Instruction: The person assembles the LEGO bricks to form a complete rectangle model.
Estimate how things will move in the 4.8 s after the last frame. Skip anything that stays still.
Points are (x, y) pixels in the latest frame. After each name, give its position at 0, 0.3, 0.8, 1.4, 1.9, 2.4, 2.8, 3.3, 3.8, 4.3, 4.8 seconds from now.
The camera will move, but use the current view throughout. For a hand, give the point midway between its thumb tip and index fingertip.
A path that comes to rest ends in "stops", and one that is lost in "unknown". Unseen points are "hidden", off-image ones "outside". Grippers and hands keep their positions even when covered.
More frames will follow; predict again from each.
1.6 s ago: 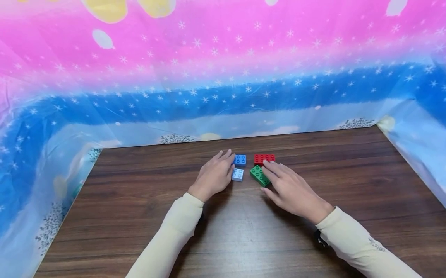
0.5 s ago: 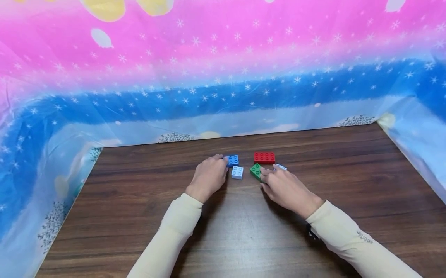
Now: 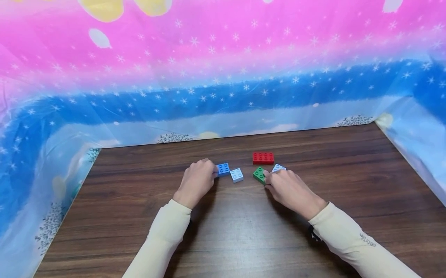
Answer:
blue 2x4 LEGO brick: (221, 169) (217, 174) (217, 182) (229, 188) (239, 188) (242, 189) stops
green 2x4 LEGO brick: (261, 175) (263, 177) (265, 180) (266, 182) (265, 185) (262, 188) stops
left hand: (212, 173) (207, 178) (206, 184) (219, 188) (229, 189) (232, 189) (234, 189) stops
right hand: (259, 181) (262, 181) (266, 185) (268, 187) (268, 186) (264, 187) (263, 187) (263, 189) stops

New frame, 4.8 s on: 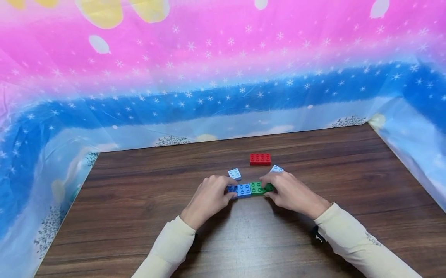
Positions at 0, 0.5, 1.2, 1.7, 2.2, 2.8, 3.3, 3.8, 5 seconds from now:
red 2x4 LEGO brick: (260, 159) (260, 159) (260, 159) (259, 159) (260, 160) (255, 173) (254, 180) (252, 183) (251, 185)
left hand: (233, 188) (228, 184) (227, 189) (228, 188) (228, 188) (228, 188) (228, 187) (229, 188) (241, 183)
right hand: (257, 189) (258, 168) (257, 158) (257, 158) (258, 158) (255, 170) (253, 177) (252, 181) (251, 184)

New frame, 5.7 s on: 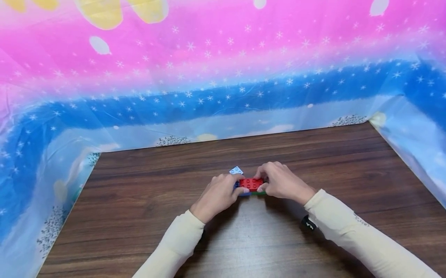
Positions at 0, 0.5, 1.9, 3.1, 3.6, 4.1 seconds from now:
right hand: (250, 185) (250, 185) (262, 172) (270, 171) (274, 169) (271, 173)

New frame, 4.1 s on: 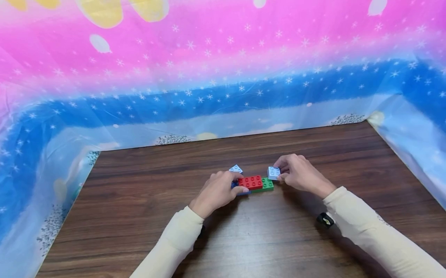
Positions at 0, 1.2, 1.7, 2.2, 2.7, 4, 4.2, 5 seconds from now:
light blue 2x2 LEGO brick: (274, 173) (268, 179) stops
left hand: (241, 182) (241, 182) (241, 183) (241, 182) (242, 182) (231, 170) (230, 169) (232, 172)
right hand: (270, 171) (265, 177) stops

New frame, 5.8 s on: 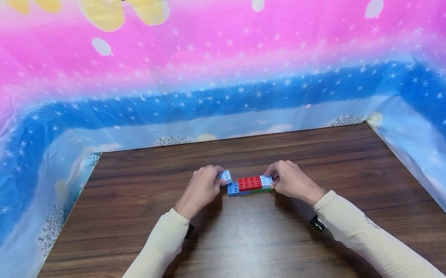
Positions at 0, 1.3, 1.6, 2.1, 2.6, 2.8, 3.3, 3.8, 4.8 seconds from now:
blue 2x4 LEGO brick: (236, 191) (239, 193) (239, 193) (240, 192) (240, 190) (239, 190) (239, 188) (239, 184) (239, 179)
green 2x4 LEGO brick: (263, 190) (262, 190) (262, 190) (262, 189) (261, 188) (261, 187) (261, 185) (261, 181) (259, 176)
red 2x4 LEGO brick: (250, 183) (250, 183) (250, 183) (250, 182) (250, 180) (250, 180) (250, 177) (249, 173) (248, 170)
light blue 2x2 LEGO brick: (267, 181) (267, 181) (267, 181) (267, 180) (267, 179) (267, 178) (266, 175) (265, 172) (263, 167)
light blue 2x2 LEGO brick: (226, 177) (233, 185) (234, 185) (233, 184) (234, 183) (234, 181) (233, 179) (233, 175) (232, 171)
left hand: (221, 175) (228, 184) (228, 184) (230, 182) (229, 180) (229, 180) (230, 176) (230, 173) (230, 172)
right hand: (262, 179) (262, 179) (263, 179) (263, 177) (263, 176) (263, 175) (262, 173) (261, 169) (259, 166)

